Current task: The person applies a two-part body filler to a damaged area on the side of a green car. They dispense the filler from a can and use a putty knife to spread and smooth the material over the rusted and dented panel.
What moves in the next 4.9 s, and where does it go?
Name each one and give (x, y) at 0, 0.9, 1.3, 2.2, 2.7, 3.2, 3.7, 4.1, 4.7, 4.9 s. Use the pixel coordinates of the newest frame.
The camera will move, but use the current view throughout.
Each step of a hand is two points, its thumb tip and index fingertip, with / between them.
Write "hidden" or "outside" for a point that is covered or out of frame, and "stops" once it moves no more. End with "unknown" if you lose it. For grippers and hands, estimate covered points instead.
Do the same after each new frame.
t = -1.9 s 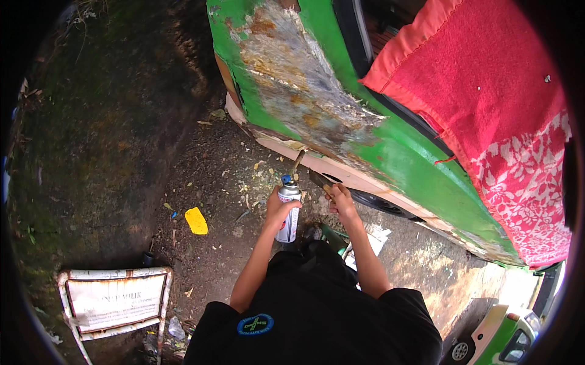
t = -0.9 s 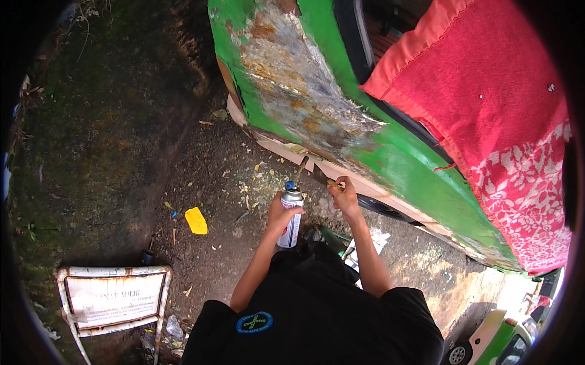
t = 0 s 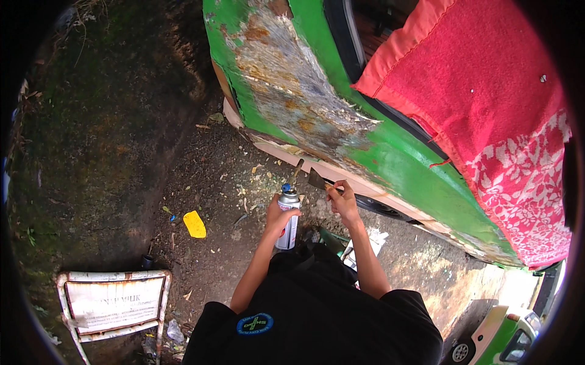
gas canister with torch nozzle: (288, 216) (290, 215) (291, 213) (286, 212) (273, 221) (268, 229) (272, 227) (274, 223) stops
putty knife with wooden handle: (325, 185) (324, 178) (324, 178) (325, 178) (321, 162) (316, 156) (316, 156) (319, 157) (325, 162) (325, 163)
left hand: (298, 213)/(289, 201) (300, 210)/(290, 200) (301, 210)/(291, 199) (296, 209)/(286, 197) (284, 219)/(271, 205) (279, 225)/(264, 212) (283, 225)/(267, 210) (286, 220)/(271, 206) stops
right hand: (328, 187)/(334, 187) (327, 180)/(333, 179) (327, 182)/(332, 181) (327, 179)/(334, 179) (320, 164)/(328, 158) (317, 160)/(322, 154) (316, 158)/(321, 152) (318, 160)/(322, 153) (322, 164)/(327, 159) (323, 164)/(328, 159)

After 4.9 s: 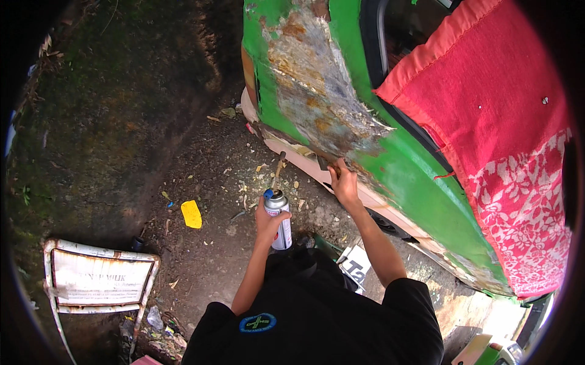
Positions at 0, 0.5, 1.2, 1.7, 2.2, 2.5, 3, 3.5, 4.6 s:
gas canister with torch nozzle: (278, 216) (278, 214) (270, 219) (268, 225) (268, 225) (269, 226) (275, 223) (280, 216) (277, 208)
putty knife with wooden handle: (332, 167) (329, 167) (330, 171) (317, 165) (319, 170) (315, 168) (315, 172) stops
left hand: (289, 214)/(276, 198) (288, 211)/(275, 195) (280, 217)/(267, 202) (279, 223)/(266, 207) (280, 223)/(266, 207) (279, 225)/(266, 209) (284, 221)/(271, 204) (289, 216)/(280, 200) (285, 210)/(279, 194)
right hand: (330, 168)/(335, 164) (327, 171)/(332, 167) (329, 176)/(334, 175) (315, 170)/(320, 167) (315, 174)/(319, 170) (311, 171)/(315, 165) (315, 178)/(320, 169) (315, 182)/(321, 180) (313, 185)/(318, 178)

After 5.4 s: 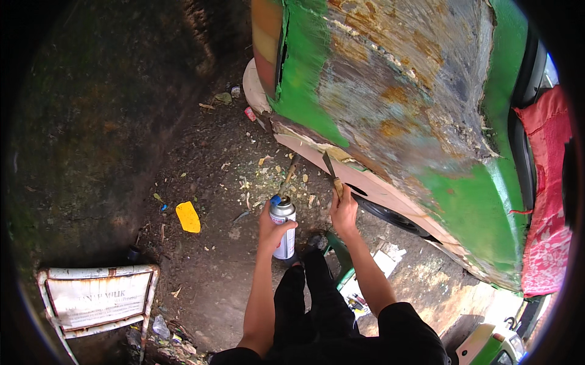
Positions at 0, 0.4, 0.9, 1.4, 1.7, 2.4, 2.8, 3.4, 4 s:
gas canister with torch nozzle: (283, 224) (291, 223) (292, 218) (289, 216) (287, 213) (297, 220) (297, 222) (283, 225) (277, 229)
putty knife with wooden handle: (335, 178) (341, 185) (340, 192) (343, 192) (342, 193) (344, 186) (340, 183) (336, 178) (327, 174)
left hand: (296, 224)/(283, 203) (302, 224)/(291, 203) (303, 218)/(293, 198) (299, 215)/(289, 197) (298, 214)/(289, 194) (307, 220)/(300, 200) (308, 222)/(299, 202) (294, 223)/(282, 207) (286, 228)/(274, 211)
right hand: (333, 191)/(339, 184) (340, 199)/(346, 194) (340, 205)/(345, 201) (341, 206)/(347, 203) (342, 206)/(347, 203) (345, 194)/(342, 198) (345, 189)/(339, 200) (337, 184)/(336, 199) (328, 178)/(329, 191)

